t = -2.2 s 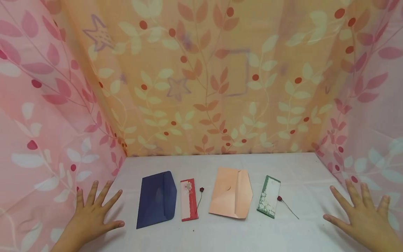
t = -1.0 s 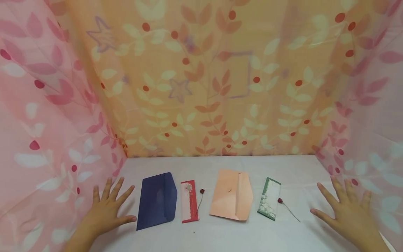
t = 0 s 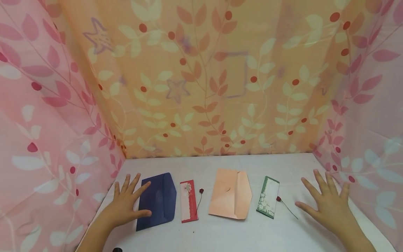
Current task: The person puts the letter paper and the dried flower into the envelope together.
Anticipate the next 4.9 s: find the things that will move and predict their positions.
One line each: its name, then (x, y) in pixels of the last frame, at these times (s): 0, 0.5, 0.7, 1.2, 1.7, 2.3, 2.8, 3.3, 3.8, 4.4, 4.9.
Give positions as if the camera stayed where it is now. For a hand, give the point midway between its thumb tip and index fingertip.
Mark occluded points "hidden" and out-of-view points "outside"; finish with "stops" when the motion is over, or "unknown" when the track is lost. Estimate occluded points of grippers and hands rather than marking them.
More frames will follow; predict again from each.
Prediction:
left hand: (148, 199) (156, 198) (159, 198) (161, 199) (164, 200) unknown
right hand: (300, 193) (292, 192) (288, 192) (277, 188) (257, 186) (236, 186) (222, 188) (203, 192) (187, 198) (177, 200) (173, 203)

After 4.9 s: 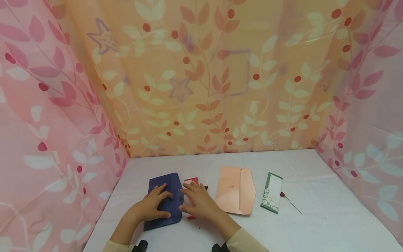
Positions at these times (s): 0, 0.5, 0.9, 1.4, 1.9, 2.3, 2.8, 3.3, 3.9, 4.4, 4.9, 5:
right hand: (178, 200) (177, 206) (177, 208) (177, 207) (178, 204) (188, 202) (196, 201) (195, 211) (197, 209) (197, 208) stops

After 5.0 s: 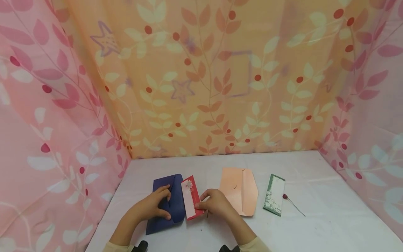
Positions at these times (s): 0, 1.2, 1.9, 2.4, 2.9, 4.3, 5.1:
red and pink folded letter paper: (193, 197) (181, 194) (179, 197) (179, 197) (177, 200) (174, 203) hidden
right hand: (197, 207) (184, 203) (184, 199) (184, 194) (181, 195) (173, 195) (172, 196)

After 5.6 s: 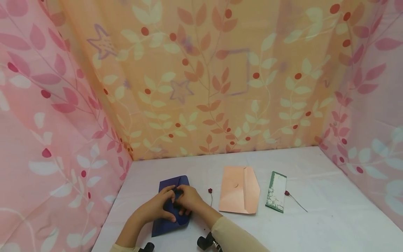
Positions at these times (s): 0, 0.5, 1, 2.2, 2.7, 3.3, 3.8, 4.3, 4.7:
dried red rose with thin stem: (211, 200) (211, 200) (211, 200) (211, 200) (211, 200) (213, 200) (212, 200) (212, 197) (208, 191)
right hand: (174, 197) (179, 199) (182, 201) (204, 187) (208, 191) (209, 194) (206, 191) (206, 187) (205, 183)

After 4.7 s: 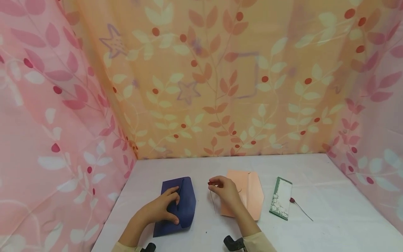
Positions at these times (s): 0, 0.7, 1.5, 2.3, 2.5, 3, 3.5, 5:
dried red rose with thin stem: (212, 193) (196, 189) (188, 190) (181, 193) (180, 193) (180, 192) (181, 190) hidden
right hand: (208, 185) (198, 185) (189, 189) (181, 193) (180, 194) (177, 195) (177, 196) (178, 199)

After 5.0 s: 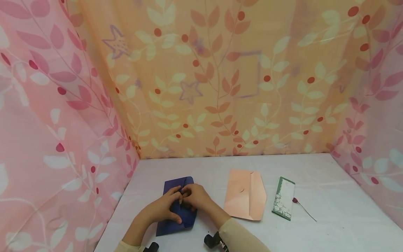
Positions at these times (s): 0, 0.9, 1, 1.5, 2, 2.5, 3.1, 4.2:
left hand: (180, 214) (182, 215) (182, 215) (183, 216) (184, 215) (184, 212) (196, 210) (222, 209)
right hand: (180, 198) (189, 197) (190, 197) (198, 197) (205, 199) (210, 202) (222, 203) (244, 199)

